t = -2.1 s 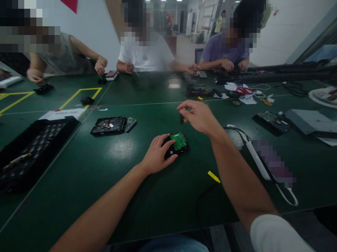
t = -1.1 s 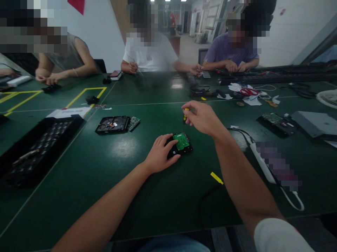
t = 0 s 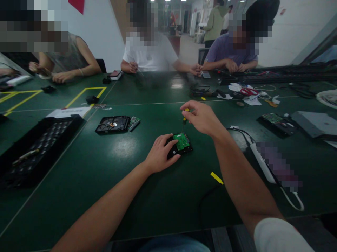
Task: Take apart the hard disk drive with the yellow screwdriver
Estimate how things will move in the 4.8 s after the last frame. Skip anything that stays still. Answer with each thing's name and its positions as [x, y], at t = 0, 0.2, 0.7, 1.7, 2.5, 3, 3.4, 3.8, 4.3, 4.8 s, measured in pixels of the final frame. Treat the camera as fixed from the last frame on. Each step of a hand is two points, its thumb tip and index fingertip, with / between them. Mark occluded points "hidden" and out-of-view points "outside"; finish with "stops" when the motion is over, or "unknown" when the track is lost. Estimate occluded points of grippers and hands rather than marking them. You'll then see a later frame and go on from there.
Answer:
yellow and black screwdriver: [184, 119] [184, 119] [184, 119] [184, 119] [184, 119] [185, 120] [184, 120] [186, 115] [189, 124] [208, 129]
black hard drive with bright green board: [180, 145] [180, 145] [180, 145] [180, 145] [180, 145] [180, 145] [180, 145] [180, 145] [173, 141] [163, 140]
left hand: [178, 156]/[179, 140] [178, 155]/[180, 140] [179, 156]/[179, 140] [178, 156]/[178, 140] [178, 156]/[178, 140] [179, 155]/[179, 140] [178, 155]/[179, 140] [178, 155]/[178, 140] [174, 148]/[170, 134] [165, 150]/[158, 134]
right hand: [183, 112]/[181, 111] [183, 112]/[181, 110] [184, 113]/[182, 110] [182, 111]/[181, 112] [181, 113]/[180, 110] [183, 114]/[181, 111] [183, 116]/[181, 110] [185, 110]/[186, 104] [196, 125]/[193, 116] [210, 136]/[211, 126]

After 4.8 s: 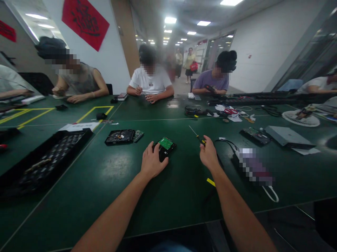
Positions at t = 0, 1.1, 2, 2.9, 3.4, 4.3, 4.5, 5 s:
yellow and black screwdriver: [200, 139] [209, 137] [192, 140] [192, 141] [192, 141] [186, 140] stops
black hard drive with bright green board: [165, 148] [159, 144] [162, 138] [69, 190] [69, 189] [64, 193] stops
left hand: [166, 157]/[160, 143] [165, 152]/[156, 140] [164, 146]/[157, 133] [69, 204]/[52, 188] [77, 194]/[50, 188] [136, 143]/[125, 135] [138, 141]/[126, 134] [143, 143]/[130, 134]
right hand: [202, 144]/[202, 136] [211, 142]/[213, 137] [193, 144]/[193, 140] [193, 144]/[193, 140] [193, 145]/[194, 140] [186, 143]/[186, 143] [185, 143]/[185, 142] [183, 142]/[184, 145]

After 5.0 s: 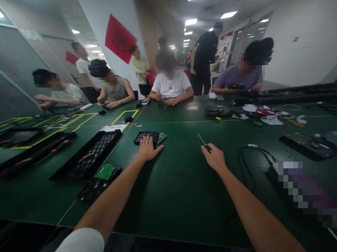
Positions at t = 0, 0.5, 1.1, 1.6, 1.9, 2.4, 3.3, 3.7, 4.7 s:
yellow and black screwdriver: [206, 146] [210, 145] [203, 148] [203, 152] [202, 151] [203, 149] [205, 155] [198, 152] [205, 151]
bare black hard drive: [146, 139] [155, 138] [168, 142] [176, 146] [179, 150] [175, 149] [173, 152] [174, 151] [180, 157]
small dark green circuit board: [161, 139] [169, 140] [183, 145] [193, 151] [199, 150] [198, 150] [200, 159] [193, 157] [197, 153]
left hand: [163, 145]/[151, 136] [171, 148]/[160, 137] [186, 154]/[174, 140] [193, 160]/[184, 145] [194, 159]/[188, 147] [181, 156]/[183, 148] [173, 150]/[167, 142] [172, 150]/[167, 142] [179, 156]/[174, 148]
right hand: [203, 147]/[204, 150] [206, 144]/[206, 150] [203, 149]/[201, 147] [198, 151]/[202, 147] [197, 151]/[201, 147] [199, 152]/[203, 147] [206, 160]/[203, 157] [198, 156]/[196, 153] [202, 153]/[204, 148]

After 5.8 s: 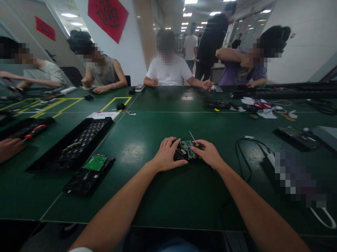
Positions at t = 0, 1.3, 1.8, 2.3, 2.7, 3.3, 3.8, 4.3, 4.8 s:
left hand: [187, 162]/[182, 139] [188, 164]/[191, 150] [189, 166]/[193, 153] [189, 165]/[193, 154] [188, 165]/[193, 151] [187, 164]/[191, 149] [187, 163]/[190, 150] [187, 162]/[190, 149] [187, 165]/[192, 151]

